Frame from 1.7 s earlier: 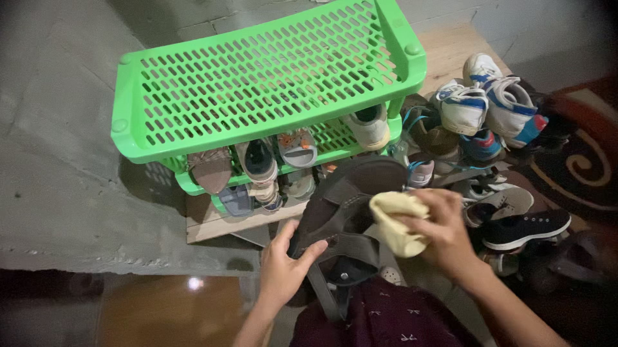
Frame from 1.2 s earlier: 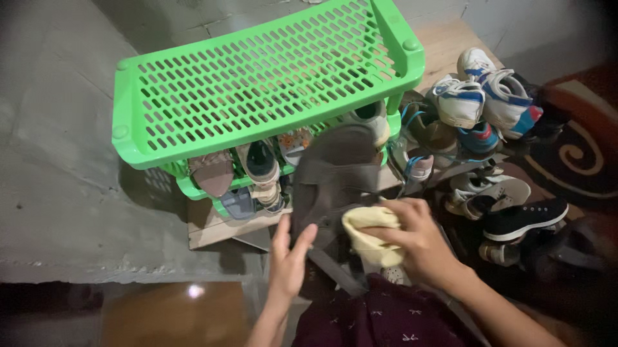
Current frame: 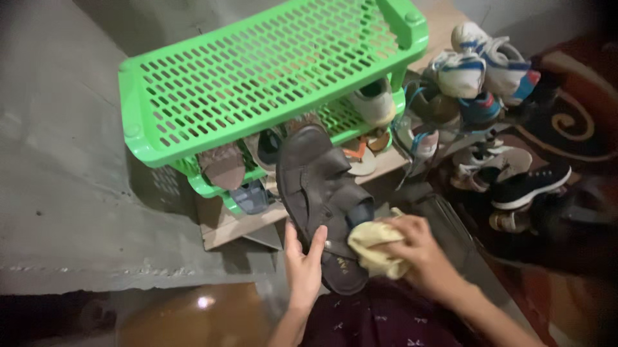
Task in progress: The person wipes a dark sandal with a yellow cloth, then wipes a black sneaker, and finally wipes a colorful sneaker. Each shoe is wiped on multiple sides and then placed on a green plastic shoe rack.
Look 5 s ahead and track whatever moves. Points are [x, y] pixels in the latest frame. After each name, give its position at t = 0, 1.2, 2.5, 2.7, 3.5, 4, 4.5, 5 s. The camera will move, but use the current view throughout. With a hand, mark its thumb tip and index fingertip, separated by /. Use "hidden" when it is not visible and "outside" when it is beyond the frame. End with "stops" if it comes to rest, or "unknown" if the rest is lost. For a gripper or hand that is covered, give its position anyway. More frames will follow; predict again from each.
yellow cloth: [377, 247] [428, 195] [419, 176] [405, 189] [408, 198] [377, 199] [352, 212] [332, 212]
dark sandal with heel strap: [323, 204] [348, 213] [383, 235] [391, 228] [338, 194] [329, 186] [324, 182] [317, 181]
left hand: [321, 229]/[303, 208] [341, 234]/[327, 219] [381, 257]/[364, 253] [387, 243]/[370, 237] [335, 205]/[332, 205] [316, 189]/[315, 189] [313, 181]/[309, 177] [304, 180]/[300, 177]
right hand: [385, 269]/[373, 247] [427, 213]/[422, 193] [423, 188]/[414, 177] [419, 199]/[409, 186] [419, 203]/[395, 192] [383, 209]/[369, 187] [339, 205]/[343, 197] [327, 195]/[327, 190]

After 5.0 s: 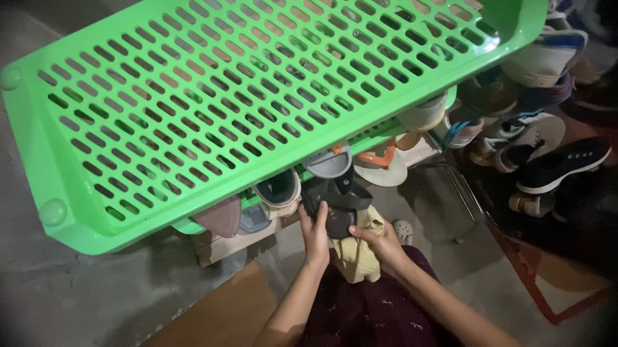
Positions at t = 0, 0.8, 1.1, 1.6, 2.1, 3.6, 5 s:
yellow cloth: [359, 251] [346, 227] [347, 223] [387, 237] [540, 236] outside outside
dark sandal with heel strap: [337, 200] [322, 193] [323, 192] [348, 183] stops
dark sandal with wide straps: [584, 198] [584, 198] [584, 198] [584, 198] [584, 198] [573, 196] outside
left hand: [322, 204]/[314, 192] [324, 209]/[318, 196] [329, 223]/[311, 206] [340, 234]/[323, 215] [463, 229]/[451, 200] [555, 216]/[532, 200] [615, 254]/[589, 234]
right hand: [353, 229]/[350, 216] [341, 206]/[343, 200] [339, 198]/[345, 188] [382, 237]/[392, 211] [540, 226]/[574, 226] outside outside

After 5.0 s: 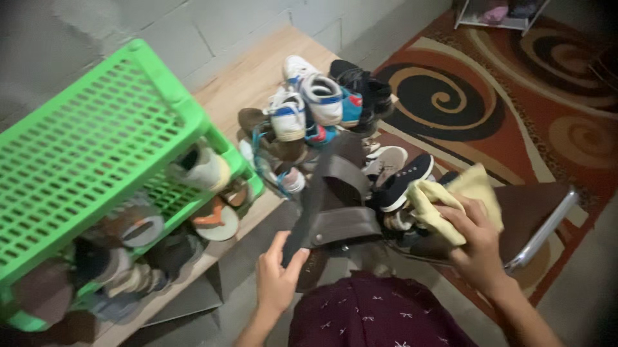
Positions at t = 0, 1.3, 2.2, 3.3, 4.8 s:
yellow cloth: [449, 204] [295, 279] [313, 280] [252, 346] [300, 312]
dark sandal with wide straps: [333, 204] outside outside outside outside
left hand: [305, 248]/[297, 238] outside outside outside/[200, 345] [202, 343]/[205, 327]
right hand: [441, 234]/[435, 211] [308, 292]/[289, 275] [307, 296]/[312, 265] outside [305, 312]/[300, 296]

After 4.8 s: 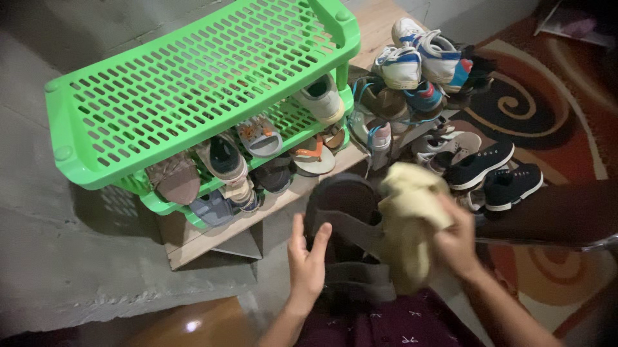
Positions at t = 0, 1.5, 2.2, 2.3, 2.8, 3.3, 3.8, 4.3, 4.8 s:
yellow cloth: [410, 220] [402, 197] [370, 205] [380, 216] [365, 225] [366, 199] [382, 191] [373, 207] [386, 217]
dark sandal with wide straps: [348, 241] [363, 217] [346, 234] [342, 234] [339, 239] [344, 228] [333, 216] [326, 207] [323, 198]
left hand: [327, 223]/[323, 215] [358, 244]/[322, 200] [329, 249]/[311, 215] [326, 249]/[307, 219] [331, 253]/[311, 215] [324, 248]/[307, 214] [315, 236]/[299, 214] [311, 222]/[310, 203] [314, 219]/[302, 197]
right hand: [417, 219]/[412, 205] [392, 215]/[403, 190] [388, 231]/[365, 215] [399, 233]/[375, 214] [380, 249]/[348, 239] [387, 227]/[357, 209] [381, 209]/[374, 179] [370, 224]/[363, 199] [378, 239]/[385, 220]

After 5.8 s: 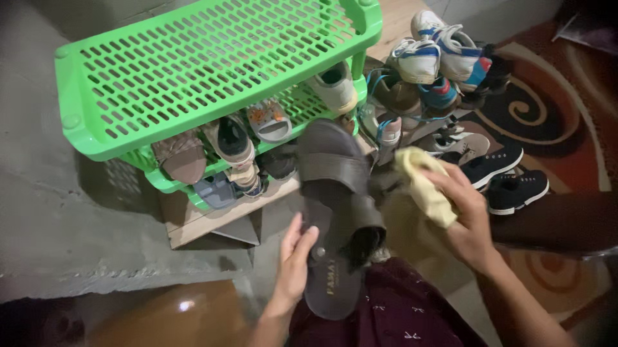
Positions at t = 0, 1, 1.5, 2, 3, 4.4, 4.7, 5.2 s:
yellow cloth: [425, 188] [371, 252] [376, 251] [354, 241] [389, 218] [402, 206] [422, 186] [397, 207]
dark sandal with wide straps: [336, 214] [308, 192] [301, 179] [291, 170] [294, 179] [346, 235] [342, 224] [342, 217]
left hand: [312, 230]/[306, 210] [292, 213]/[292, 194] [296, 204]/[287, 184] [296, 202]/[277, 182] [314, 214]/[288, 196] [340, 234]/[343, 206] [327, 213]/[326, 197] [318, 205]/[314, 193]
right hand: [418, 204]/[418, 177] [374, 267]/[361, 243] [378, 267]/[364, 240] [369, 262]/[346, 238] [368, 236]/[381, 199] [385, 226]/[380, 209] [392, 198]/[397, 171] [389, 223]/[392, 193]

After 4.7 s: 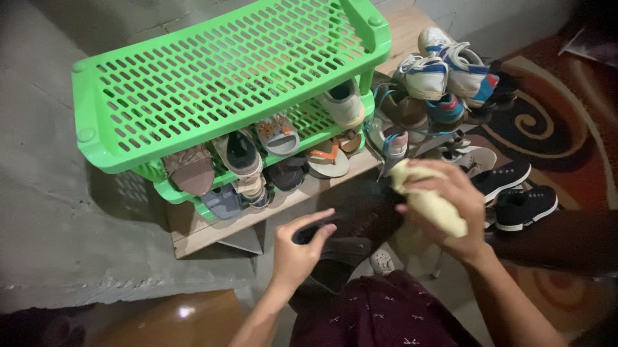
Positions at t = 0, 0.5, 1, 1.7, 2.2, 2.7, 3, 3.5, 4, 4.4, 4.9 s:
yellow cloth: [428, 200] [402, 220] [389, 221] [373, 253] [370, 254] [405, 232] [408, 234] [402, 253] [387, 229] [406, 225] [383, 232]
dark sandal with wide straps: [348, 236] [348, 230] [343, 223] [331, 220] [334, 219] [345, 246] [338, 227] [321, 193] [320, 188] [303, 180] [325, 190]
left hand: [333, 225]/[332, 209] [324, 217]/[320, 205] [315, 211]/[310, 201] [303, 211]/[298, 202] [308, 211]/[301, 199] [337, 240]/[342, 224] [335, 226]/[316, 188] [347, 226]/[324, 212] [341, 228]/[321, 213] [319, 219]/[299, 197] [326, 226]/[298, 207]
right hand: [397, 211]/[403, 185] [395, 235]/[398, 207] [384, 233]/[382, 211] [386, 267]/[367, 246] [389, 262]/[371, 239] [382, 254]/[379, 213] [387, 232]/[391, 204] [393, 236]/[394, 212] [380, 244]/[365, 212] [397, 242]/[392, 211] [375, 247]/[373, 224]

